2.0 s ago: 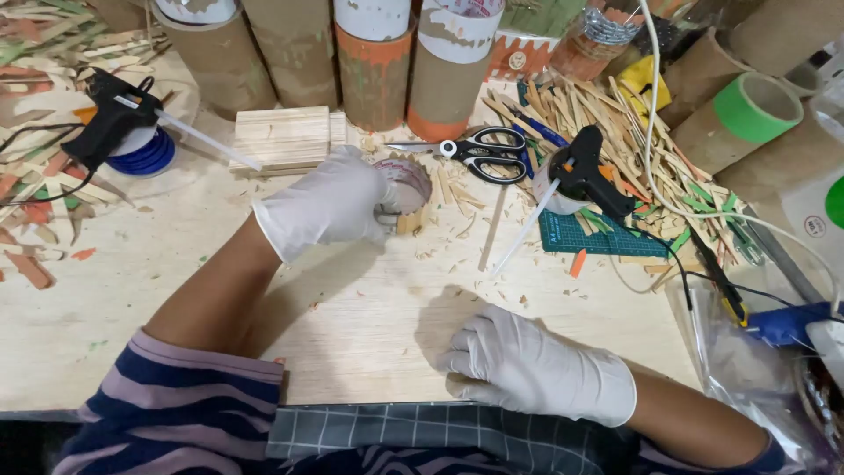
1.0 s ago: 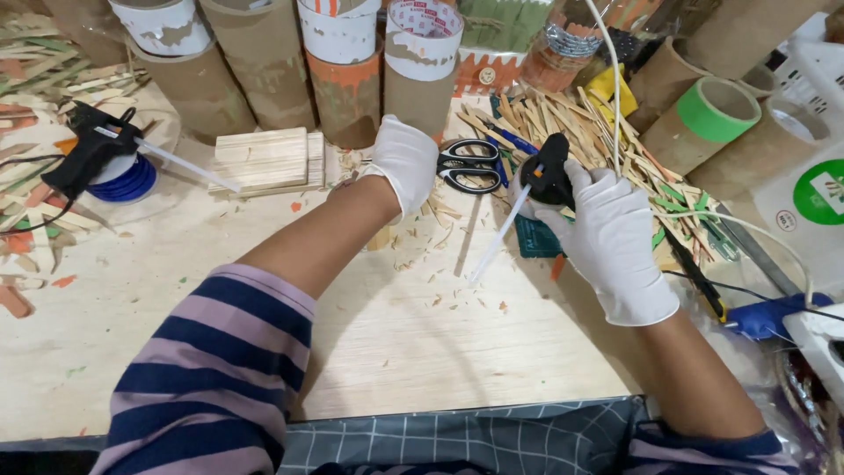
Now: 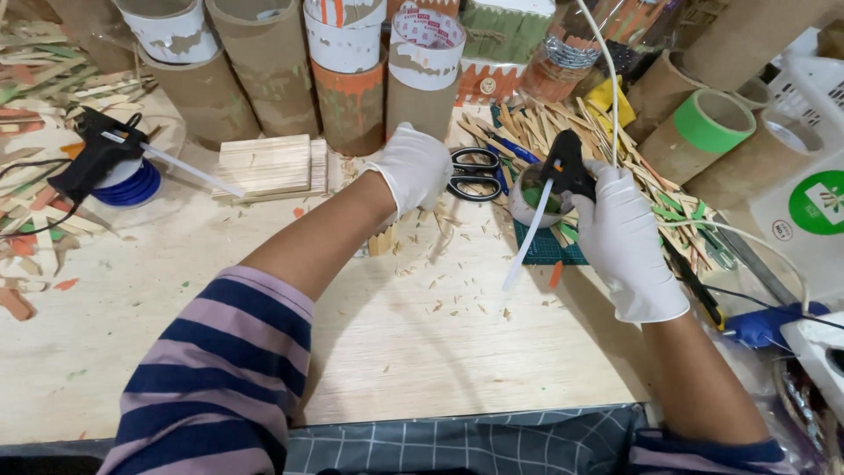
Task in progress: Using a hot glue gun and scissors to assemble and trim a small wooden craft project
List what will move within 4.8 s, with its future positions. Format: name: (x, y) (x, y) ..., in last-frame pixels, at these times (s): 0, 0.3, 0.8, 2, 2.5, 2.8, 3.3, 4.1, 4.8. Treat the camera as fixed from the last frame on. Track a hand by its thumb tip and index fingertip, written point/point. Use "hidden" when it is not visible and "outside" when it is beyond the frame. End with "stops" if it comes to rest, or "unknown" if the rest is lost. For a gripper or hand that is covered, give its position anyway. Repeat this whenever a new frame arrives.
black hot glue gun: (568, 166) (572, 164) (567, 152) (539, 189) (533, 195) (533, 196) (535, 199) (567, 165) (548, 186)
short pointed wooden stick: hidden hidden hidden (468, 181) (466, 192) (467, 191) (468, 192) (459, 167) (497, 213)
left hand: (431, 190)/(433, 186) (430, 194)/(432, 192) (445, 182)/(449, 177) (444, 195)/(450, 177) (452, 209)/(457, 183) (452, 211)/(457, 186) (452, 205)/(460, 185) (432, 188)/(445, 171) (468, 226)/(475, 213)
right hand: (576, 199)/(590, 164) (579, 197)/(591, 164) (586, 185)/(581, 178) (531, 203)/(537, 222) (519, 214)/(525, 240) (522, 218)/(523, 243) (521, 226)/(523, 243) (570, 196)/(585, 163) (515, 230)/(520, 219)

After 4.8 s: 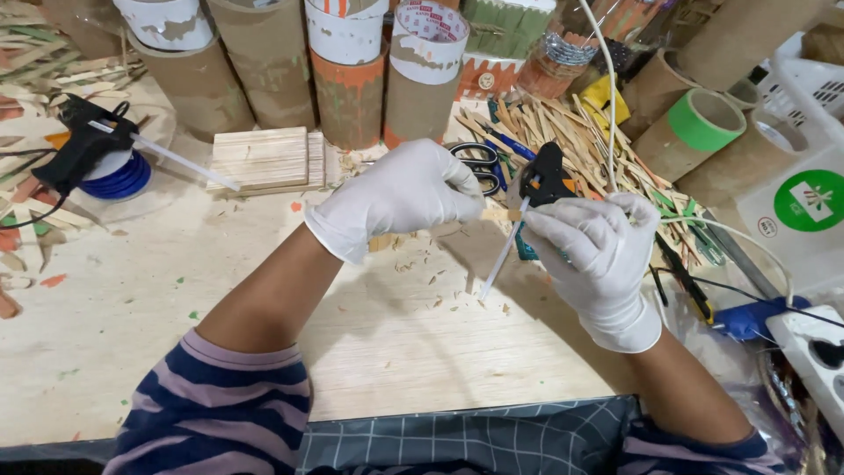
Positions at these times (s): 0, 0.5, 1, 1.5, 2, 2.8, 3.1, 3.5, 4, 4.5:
tape-core ring clad with wooden pickets: (382, 240) (384, 221) (386, 207) (413, 225) (413, 230) (412, 229) (413, 231) (419, 238) (420, 244) (419, 249)
short pointed wooden stick: (505, 210) (538, 249) (470, 238) (423, 258) (421, 256) (419, 253) (417, 255) (421, 263) (423, 267) (420, 271)
left hand: (474, 222)/(480, 209) (501, 229)/(489, 240) (373, 246)/(366, 230) (426, 268)/(423, 258) (431, 272)/(421, 255) (423, 261)/(401, 279) (423, 261)/(401, 281) (433, 271)/(415, 287) (432, 272)/(408, 291) (428, 270)/(407, 287)
right hand: (519, 226)/(526, 216) (576, 231)/(568, 244) (478, 256)/(480, 250) (442, 278)/(441, 271) (437, 271)/(435, 266) (451, 255)/(456, 272) (439, 270)/(475, 274) (431, 281)/(473, 277) (426, 288)/(474, 283) (432, 292)/(475, 288)

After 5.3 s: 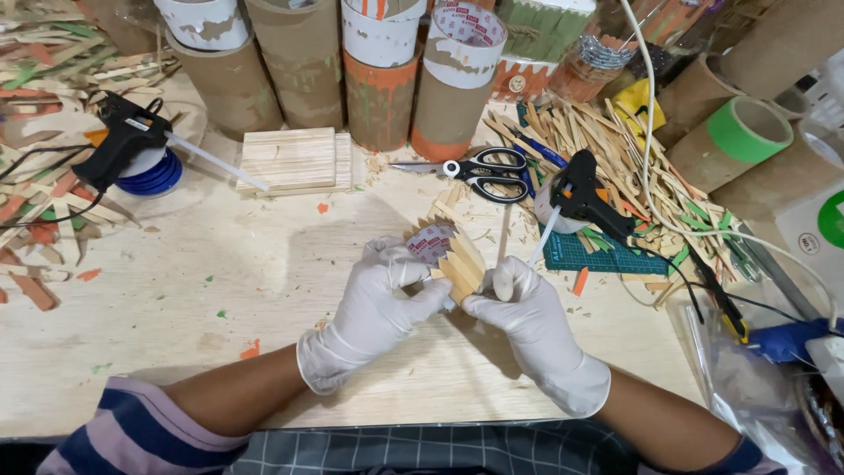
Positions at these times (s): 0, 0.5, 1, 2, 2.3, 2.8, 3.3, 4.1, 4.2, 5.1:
black hot glue gun: (583, 194) (583, 194) (583, 194) (582, 185) (590, 171) (592, 171) (560, 194) stops
tape-core ring clad with wooden pickets: (446, 259) (448, 247) (373, 219) (355, 208) stops
short pointed wooden stick: hidden hidden hidden hidden hidden (484, 182) (496, 192) stops
left hand: (455, 286)/(434, 306) (447, 304)/(436, 289) (391, 249)/(377, 240) (431, 193)/(437, 192) (424, 191)/(452, 190) (460, 206)/(459, 172) (476, 217)/(471, 184) stops
right hand: (464, 304)/(505, 301) (464, 286)/(508, 286) (462, 299)/(489, 306) (584, 217)/(602, 174) (606, 201)/(601, 166) (588, 196)/(589, 222) (555, 223)/(563, 238) (559, 224)/(569, 245) (562, 227)/(574, 245) (561, 224)/(575, 252)

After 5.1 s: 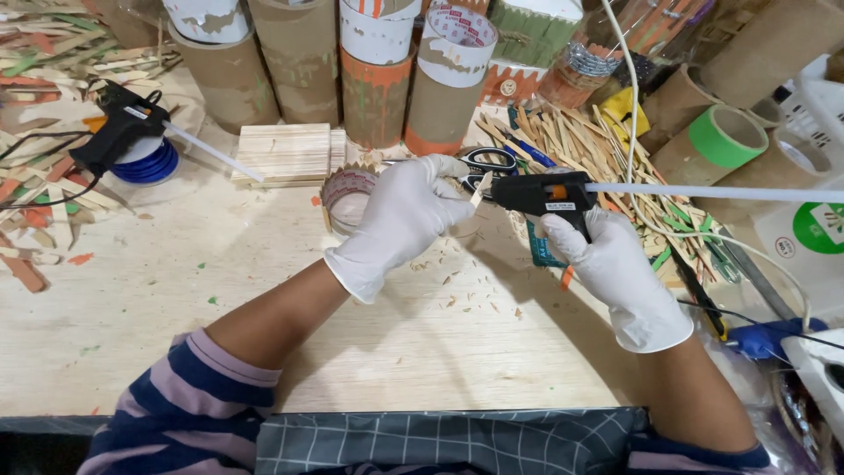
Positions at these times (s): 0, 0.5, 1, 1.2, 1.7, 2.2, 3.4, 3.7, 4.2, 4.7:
black hot glue gun: (545, 195) (538, 197) (562, 180) (562, 183) (573, 187) stops
tape-core ring clad with wooden pickets: (347, 199) (347, 199) (347, 199) (347, 199) (347, 199) (384, 209) (517, 199) (516, 199) (513, 206) (510, 210)
short pointed wooden stick: (481, 189) (481, 185) (473, 160) (476, 167) (515, 218) (557, 201) (519, 224) (515, 229) (507, 238) (501, 238)
left hand: (462, 208)/(461, 175) (465, 207)/(462, 171) (459, 186)/(460, 171) (465, 192)/(465, 178) (511, 237)/(506, 217) (395, 235)/(374, 217) (534, 245)/(515, 250) (531, 245)/(525, 238) (526, 253)/(520, 237) (522, 245)/(513, 235)
right hand: (546, 219)/(559, 247) (528, 213)/(545, 203) (574, 209)/(586, 173) (584, 204)/(592, 166) (506, 242)/(520, 231) (545, 230)/(556, 220) (546, 244)/(545, 246) (547, 249)/(545, 248) (542, 251)/(540, 251) (545, 244)/(557, 232)

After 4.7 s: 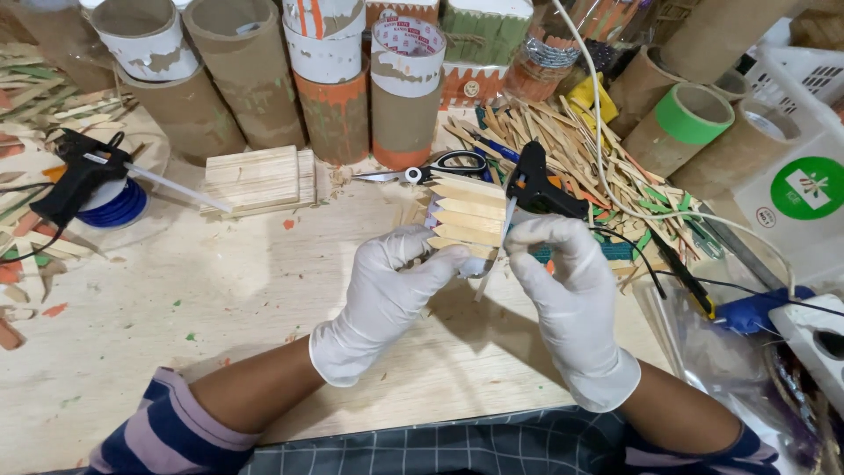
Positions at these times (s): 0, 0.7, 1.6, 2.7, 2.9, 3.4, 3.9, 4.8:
black hot glue gun: (539, 185) (539, 185) (539, 185) (539, 185) (539, 185) (539, 185) (535, 179) (544, 147)
tape-core ring clad with wooden pickets: (467, 219) (467, 225) (467, 227) (459, 229) (446, 220) (381, 214) (321, 208) (321, 208)
short pointed wooden stick: (462, 248) (463, 257) (468, 257) (489, 263) hidden hidden hidden hidden
left hand: (482, 253)/(474, 243) (481, 264)/(463, 260) (485, 265)/(463, 242) (478, 296)/(470, 276) (455, 282)/(454, 265) (364, 218)/(344, 213) (371, 209)/(377, 212) (389, 223)/(390, 211)
right hand: (506, 249)/(516, 236) (482, 271)/(492, 276) (473, 289)/(494, 281) (472, 270)/(483, 254) (466, 270)/(472, 264) (536, 195)/(555, 183) (539, 212)/(565, 169) (558, 183)/(567, 139)

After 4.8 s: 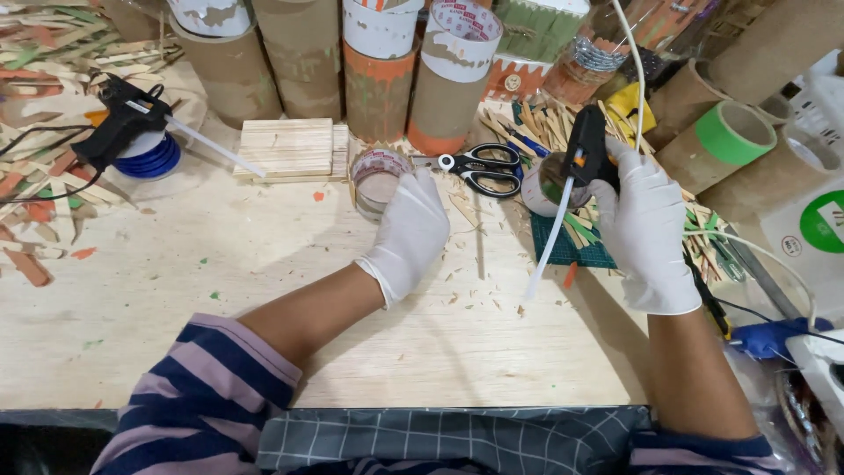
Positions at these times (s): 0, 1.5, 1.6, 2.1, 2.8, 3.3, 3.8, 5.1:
black hot glue gun: (588, 148) (549, 190) (551, 190) (552, 188) (554, 190) (550, 194) (542, 205) (575, 170)
short pointed wooden stick: hidden (486, 186) (487, 186) (486, 184) (487, 188) (486, 190) (482, 193) (519, 205)
left hand: (420, 207)/(422, 195) (469, 206)/(475, 201) (469, 206)/(472, 201) (470, 206)/(474, 199) (474, 208)/(476, 206) (471, 209)/(474, 207) (467, 211)/(468, 210) (513, 220)/(510, 211)
right hand: (596, 186)/(612, 142) (550, 221)/(556, 247) (552, 220)/(558, 247) (550, 221)/(553, 244) (553, 220)/(547, 239) (553, 225)/(558, 254) (530, 231)/(541, 218) (521, 231)/(521, 208)

